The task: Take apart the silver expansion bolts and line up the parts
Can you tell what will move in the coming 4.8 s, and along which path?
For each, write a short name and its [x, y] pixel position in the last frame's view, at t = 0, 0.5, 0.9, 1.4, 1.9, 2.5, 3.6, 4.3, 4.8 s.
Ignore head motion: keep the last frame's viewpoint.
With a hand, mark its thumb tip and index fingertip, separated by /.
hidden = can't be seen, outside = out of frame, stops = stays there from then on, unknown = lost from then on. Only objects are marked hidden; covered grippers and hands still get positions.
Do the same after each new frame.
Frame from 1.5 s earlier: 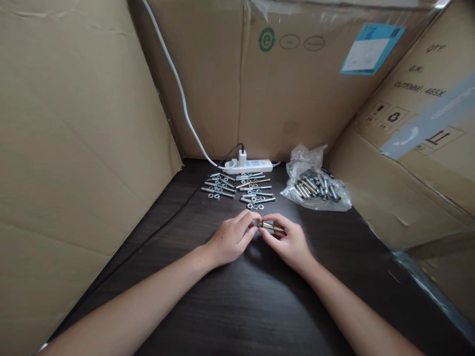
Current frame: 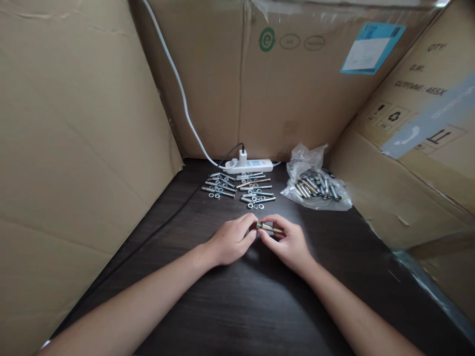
hex nut: [258, 225] [258, 225] [258, 225] [258, 225] [258, 225] [258, 223] [257, 225] [247, 217] hidden
flat metal washer: hidden hidden hidden hidden hidden hidden hidden [262, 222] [252, 228]
left hand: [256, 231]/[259, 232] [253, 227]/[258, 220] [255, 231]/[260, 225] [255, 223]/[256, 221] [256, 231]/[259, 225] [256, 228]/[257, 221] [256, 231]/[257, 226] [248, 212]/[250, 225] [255, 221]/[256, 231]

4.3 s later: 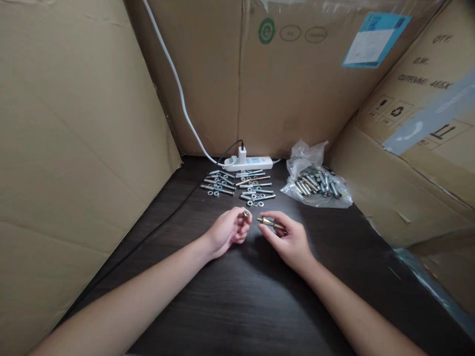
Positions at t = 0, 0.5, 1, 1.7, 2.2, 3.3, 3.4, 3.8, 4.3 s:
expansion bolt shaft: [272, 223] [262, 228] [260, 228] [261, 229] [262, 229] [266, 230] [265, 230] [264, 225] [249, 220]
brass-tinted bolt sleeve: [273, 223] [264, 228] [261, 228] [262, 229] [262, 228] [261, 229] [260, 230] [249, 221] [211, 201]
flat metal washer: [262, 220] [252, 226] [252, 228] [252, 228] hidden hidden hidden hidden hidden
left hand: [247, 209]/[249, 223] [255, 219]/[256, 229] [255, 219]/[255, 230] [256, 224]/[254, 229] [256, 224]/[256, 230] [262, 223]/[253, 235] [261, 223]/[252, 236] [255, 219]/[253, 227] [204, 203]/[203, 203]
right hand: [262, 228]/[260, 218] [257, 233]/[252, 223] [259, 232]/[254, 224] [257, 233]/[255, 225] [256, 234]/[254, 225] [261, 234]/[259, 234] [260, 235]/[259, 234] [263, 228]/[263, 230] [254, 222]/[250, 220]

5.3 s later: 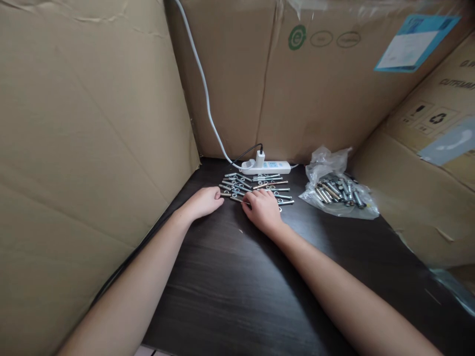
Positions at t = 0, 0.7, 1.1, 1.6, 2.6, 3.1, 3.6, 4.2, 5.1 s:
silver expansion bolt: hidden hidden hidden hidden hidden [302, 199] [273, 214] [279, 220] [279, 224]
left hand: [223, 200]/[217, 202] [227, 203]/[233, 201] [227, 204]/[220, 207] [228, 193]/[225, 202] [242, 199]/[235, 207] [259, 212]/[262, 203] [266, 218]/[271, 212] [269, 222]/[274, 218] [270, 226]/[271, 224]
right hand: [244, 202]/[246, 203] [245, 202]/[247, 202] [248, 201]/[245, 200] [255, 198]/[252, 198] [350, 192]/[352, 199] [314, 198]/[312, 211] [279, 213]/[281, 224] [273, 224]/[271, 221] [274, 229]/[270, 223]

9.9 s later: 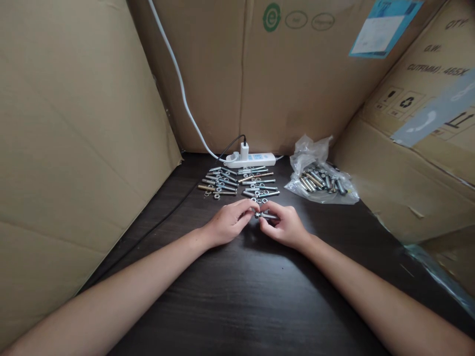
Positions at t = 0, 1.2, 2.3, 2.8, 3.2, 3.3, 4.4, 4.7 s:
left hand: [252, 213]/[260, 215] [253, 215]/[258, 218] [254, 217]/[253, 223] [253, 217]/[261, 216] stops

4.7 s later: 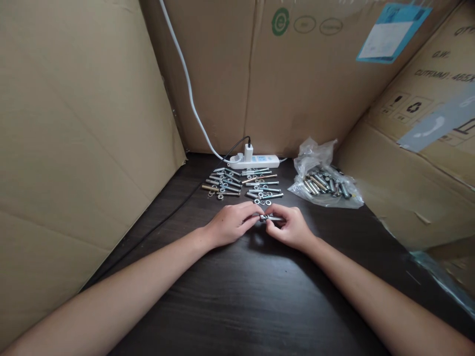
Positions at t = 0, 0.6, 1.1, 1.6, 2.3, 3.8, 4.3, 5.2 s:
left hand: [258, 219]/[265, 218] [257, 218]/[264, 215] [257, 219]/[260, 223] [256, 221]/[265, 218] [255, 220]/[257, 226] [261, 214]/[255, 224] [261, 210]/[258, 218] [255, 212]/[251, 215]
right hand: [268, 223]/[266, 222] [267, 223]/[264, 221] [266, 225]/[265, 223] [266, 224]/[264, 222] [264, 229]/[260, 224] [262, 225]/[261, 220] [261, 221]/[253, 211] [257, 221]/[251, 211]

